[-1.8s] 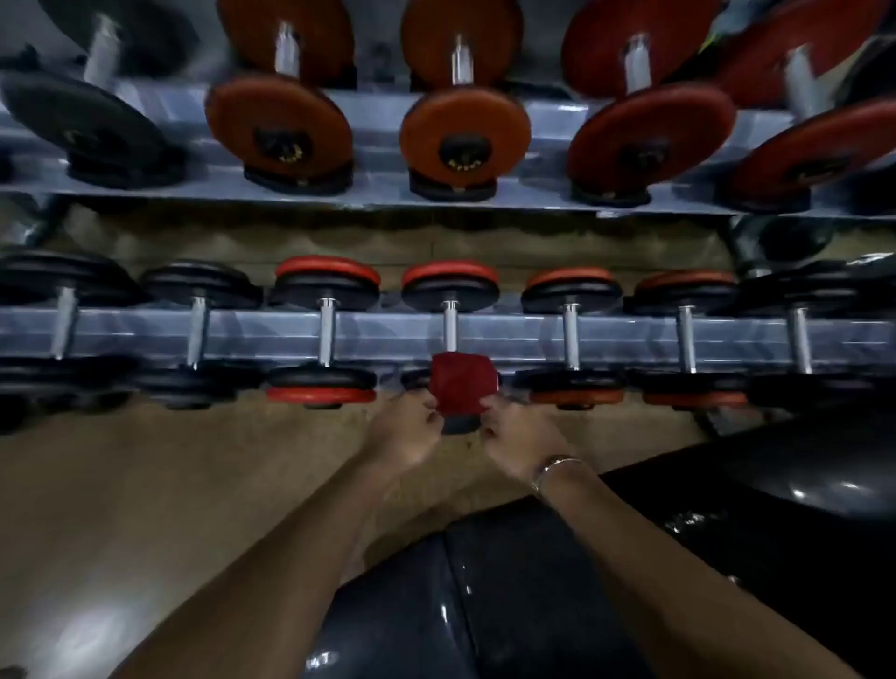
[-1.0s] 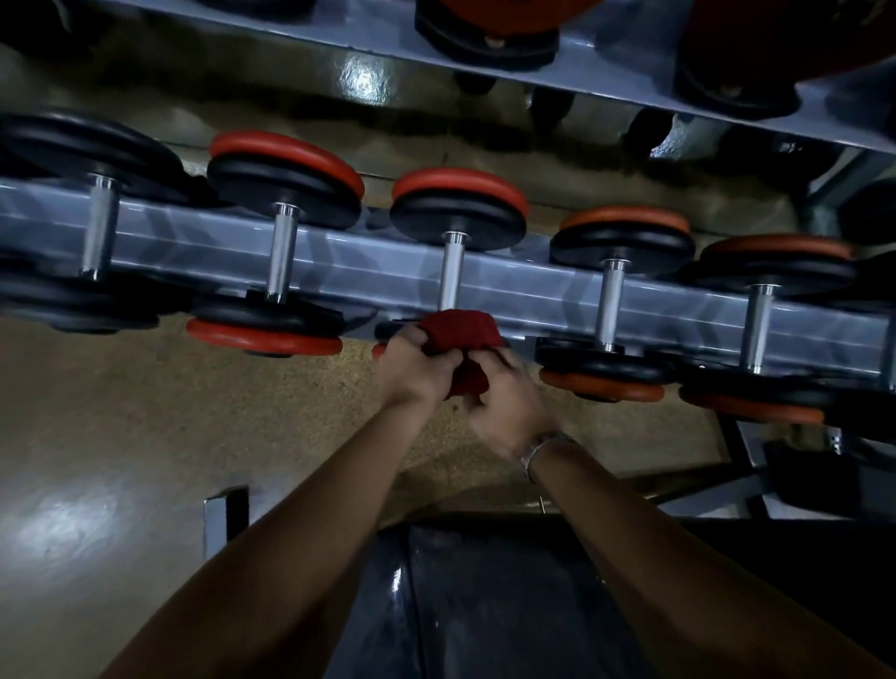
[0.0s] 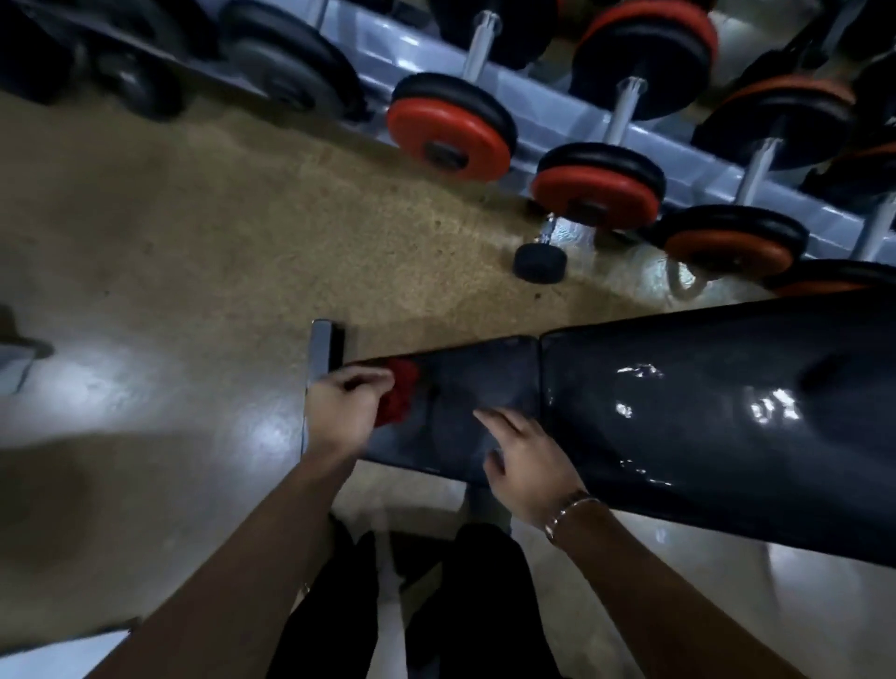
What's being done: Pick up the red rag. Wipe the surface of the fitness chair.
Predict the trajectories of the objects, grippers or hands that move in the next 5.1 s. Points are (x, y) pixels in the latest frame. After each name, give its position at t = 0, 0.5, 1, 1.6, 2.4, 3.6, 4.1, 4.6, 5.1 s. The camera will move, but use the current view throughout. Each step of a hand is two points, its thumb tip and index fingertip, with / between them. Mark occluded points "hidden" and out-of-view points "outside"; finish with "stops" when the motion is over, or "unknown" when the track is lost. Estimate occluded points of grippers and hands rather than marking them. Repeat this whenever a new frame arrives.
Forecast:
red rag: (396, 388) (345, 395) (351, 378) (356, 376) (358, 372) (376, 416) (377, 378) (389, 381) (399, 439)
left hand: (388, 376)/(384, 370) (350, 435)/(354, 405) (357, 393)/(345, 366) (345, 385)/(352, 352) (345, 382)/(344, 355) (371, 434)/(362, 400) (375, 390)/(365, 358) (383, 388)/(374, 357) (393, 460)/(385, 427)
right hand: (490, 450)/(478, 404) (454, 455)/(444, 420) (461, 461)/(453, 431) (470, 460)/(464, 435) (470, 463)/(457, 434) (474, 472)/(456, 428) stops

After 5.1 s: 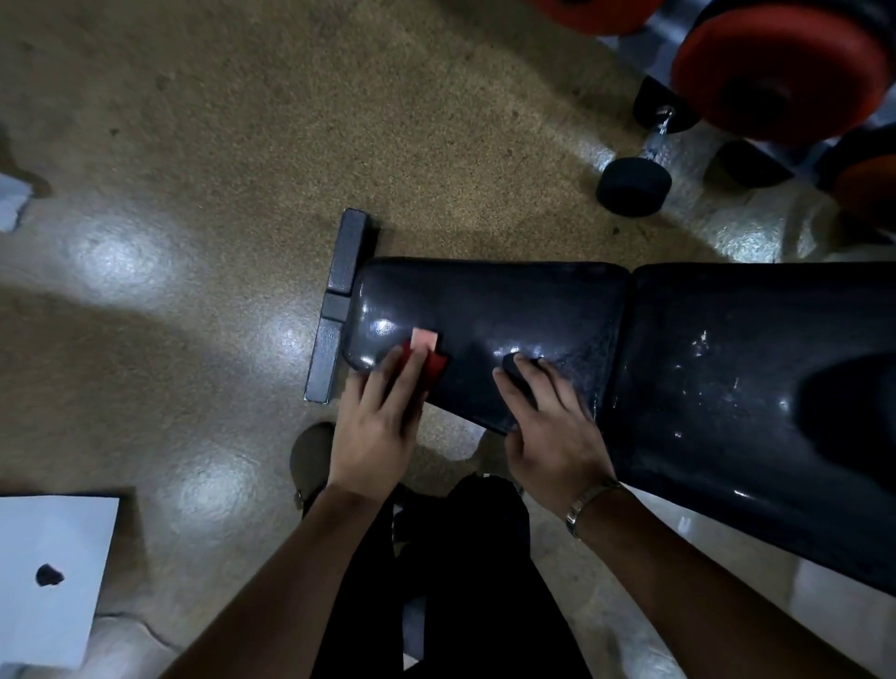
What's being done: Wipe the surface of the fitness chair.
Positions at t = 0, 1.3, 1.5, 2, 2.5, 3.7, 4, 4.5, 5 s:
red rag: (427, 365) (459, 300) (430, 264) (447, 277) (438, 301) (467, 357) (445, 409) (493, 406) (503, 394)
left hand: (415, 390)/(413, 347) (438, 312)/(450, 275) (413, 266)/(419, 229) (423, 281)/(427, 256) (415, 309)/(420, 282) (454, 371)/(457, 338) (424, 428)/(439, 395) (464, 432)/(490, 393) (477, 416)/(494, 380)
right hand: (519, 426)/(504, 366) (518, 430)/(504, 369) (517, 435)/(504, 371) (516, 436)/(503, 371) (520, 433)/(506, 372) (517, 431)/(503, 372) (549, 432)/(535, 383) (565, 474)/(561, 417) (560, 475)/(555, 411)

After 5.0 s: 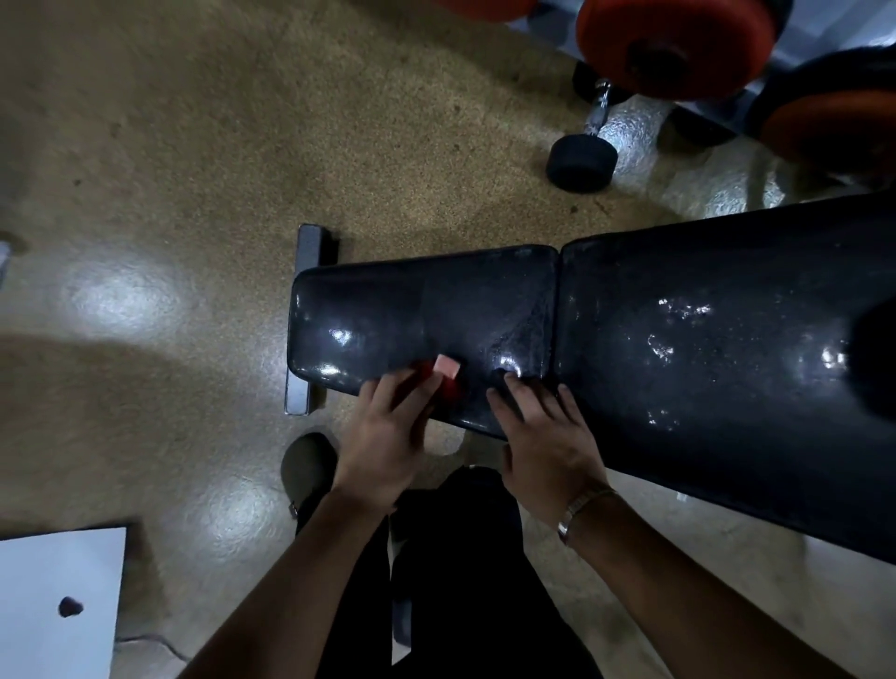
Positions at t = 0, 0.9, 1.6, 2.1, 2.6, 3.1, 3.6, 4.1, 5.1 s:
red rag: (442, 385) (459, 320) (430, 291) (453, 283) (459, 282) (473, 276) (499, 266) (511, 264) (495, 296)
left hand: (421, 409)/(431, 373) (440, 339)/(444, 306) (410, 304)/(410, 273) (430, 294)/(439, 263) (436, 294)/(437, 268) (448, 288)/(451, 258) (472, 272)/(485, 246) (487, 269)/(503, 239) (470, 298)/(495, 271)
right hand: (504, 457)/(496, 395) (509, 463)/(502, 403) (504, 475)/(504, 404) (509, 467)/(506, 403) (510, 465)/(505, 404) (506, 469)/(505, 404) (509, 466)/(506, 404) (509, 458)/(506, 399) (516, 452)/(507, 410)

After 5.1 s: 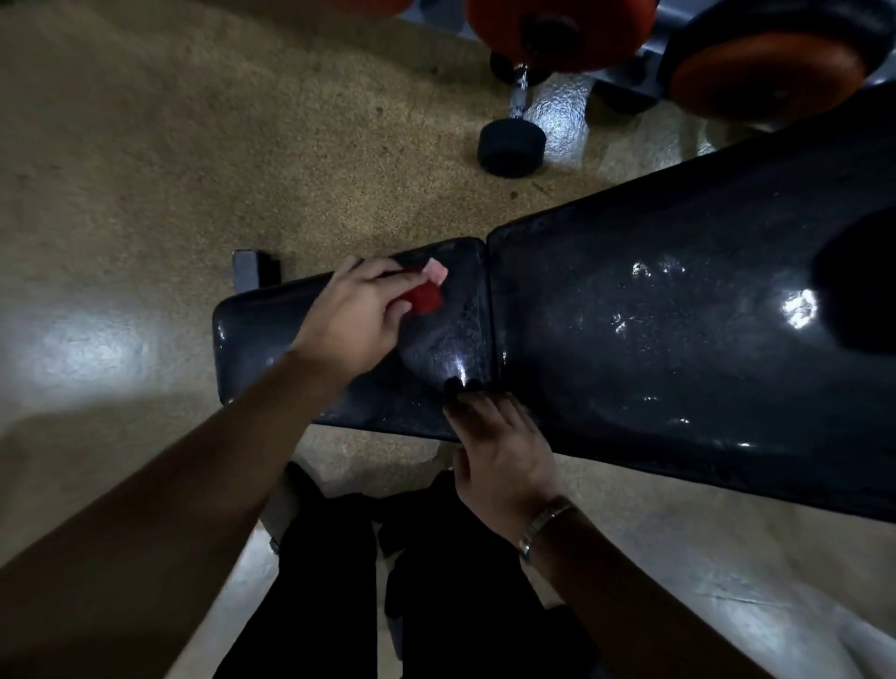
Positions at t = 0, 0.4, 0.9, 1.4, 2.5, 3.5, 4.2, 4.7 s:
red rag: (423, 295) (431, 338) (443, 349) (455, 367) (459, 395) (492, 427) (463, 370) (486, 242)
left hand: (397, 301)/(418, 270) (401, 343)/(426, 317) (417, 362)/(447, 328) (434, 383)/(458, 350) (436, 415)/(452, 380) (465, 440)/(489, 405) (452, 384)/(454, 348) (479, 232)/(471, 204)
right hand: (465, 454)/(454, 410) (497, 488)/(515, 440) (519, 449)/(520, 418) (525, 440)/(522, 421) (539, 450)/(524, 431) (528, 443)/(513, 421) (537, 447)/(525, 432) (534, 446)/(545, 453)

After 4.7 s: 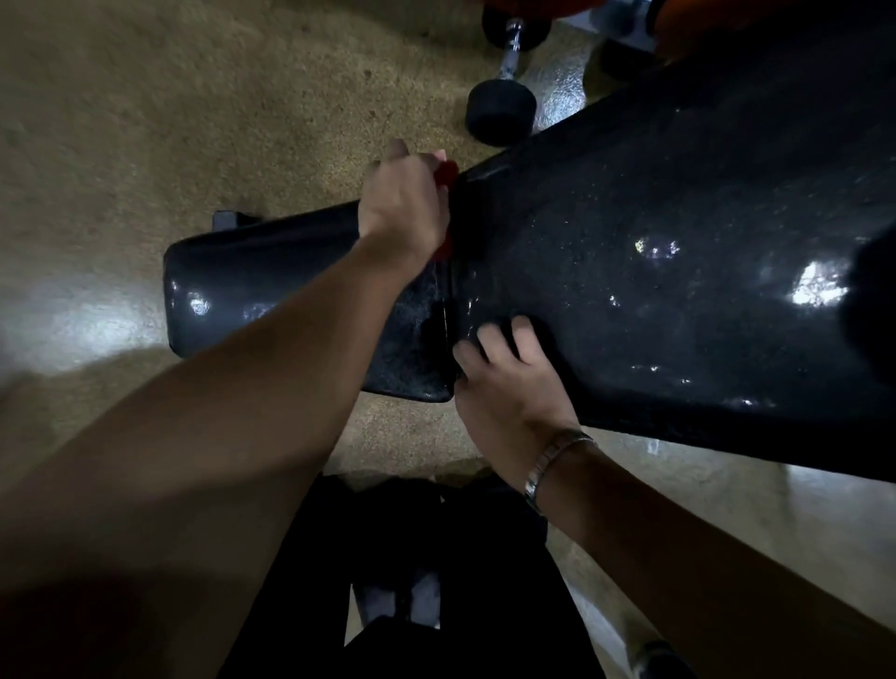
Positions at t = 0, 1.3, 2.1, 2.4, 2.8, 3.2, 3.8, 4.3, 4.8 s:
red rag: (445, 189) (445, 235) (456, 358) (461, 361) (473, 383) (482, 397) (468, 285) (454, 219) (478, 146)
left hand: (436, 176)/(430, 148) (436, 238)/(441, 204) (449, 355)/(442, 328) (453, 346)/(443, 317) (463, 372)/(450, 338) (475, 387)/(460, 355) (461, 283)/(452, 256) (452, 214)/(447, 203) (475, 149)/(476, 136)
right hand: (481, 401)/(493, 409) (486, 404)/(494, 408) (499, 389)/(493, 378) (551, 322)/(548, 301) (586, 298)/(590, 259) (589, 301)/(591, 259) (590, 303)/(590, 258) (588, 304)/(590, 258) (594, 311)/(596, 266)

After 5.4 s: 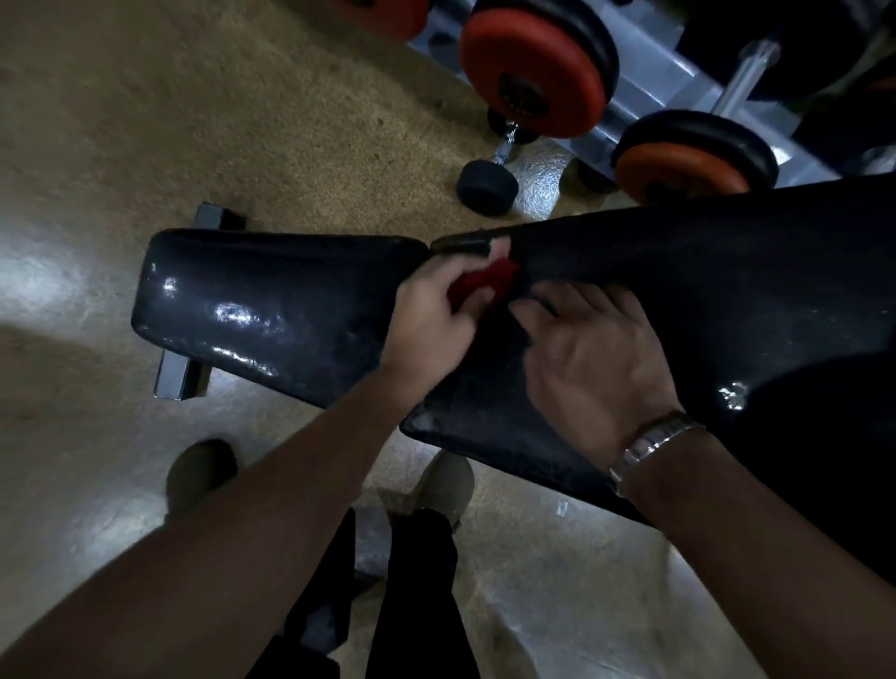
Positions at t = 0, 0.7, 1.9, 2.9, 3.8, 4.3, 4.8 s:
red rag: (484, 281) (507, 230) (442, 349) (501, 412) (508, 374) (524, 350) (515, 306)
left hand: (483, 295)/(486, 270) (506, 235)/(511, 202) (441, 346)/(439, 321) (500, 422)/(496, 404) (509, 386)/(504, 358) (531, 346)/(529, 315) (523, 309)/(518, 278)
right hand: (546, 345)/(533, 324) (581, 356)/(594, 353) (585, 369)/(592, 354) (582, 367)/(590, 349) (650, 412)/(650, 377) (647, 426)/(656, 390) (646, 418)/(656, 388)

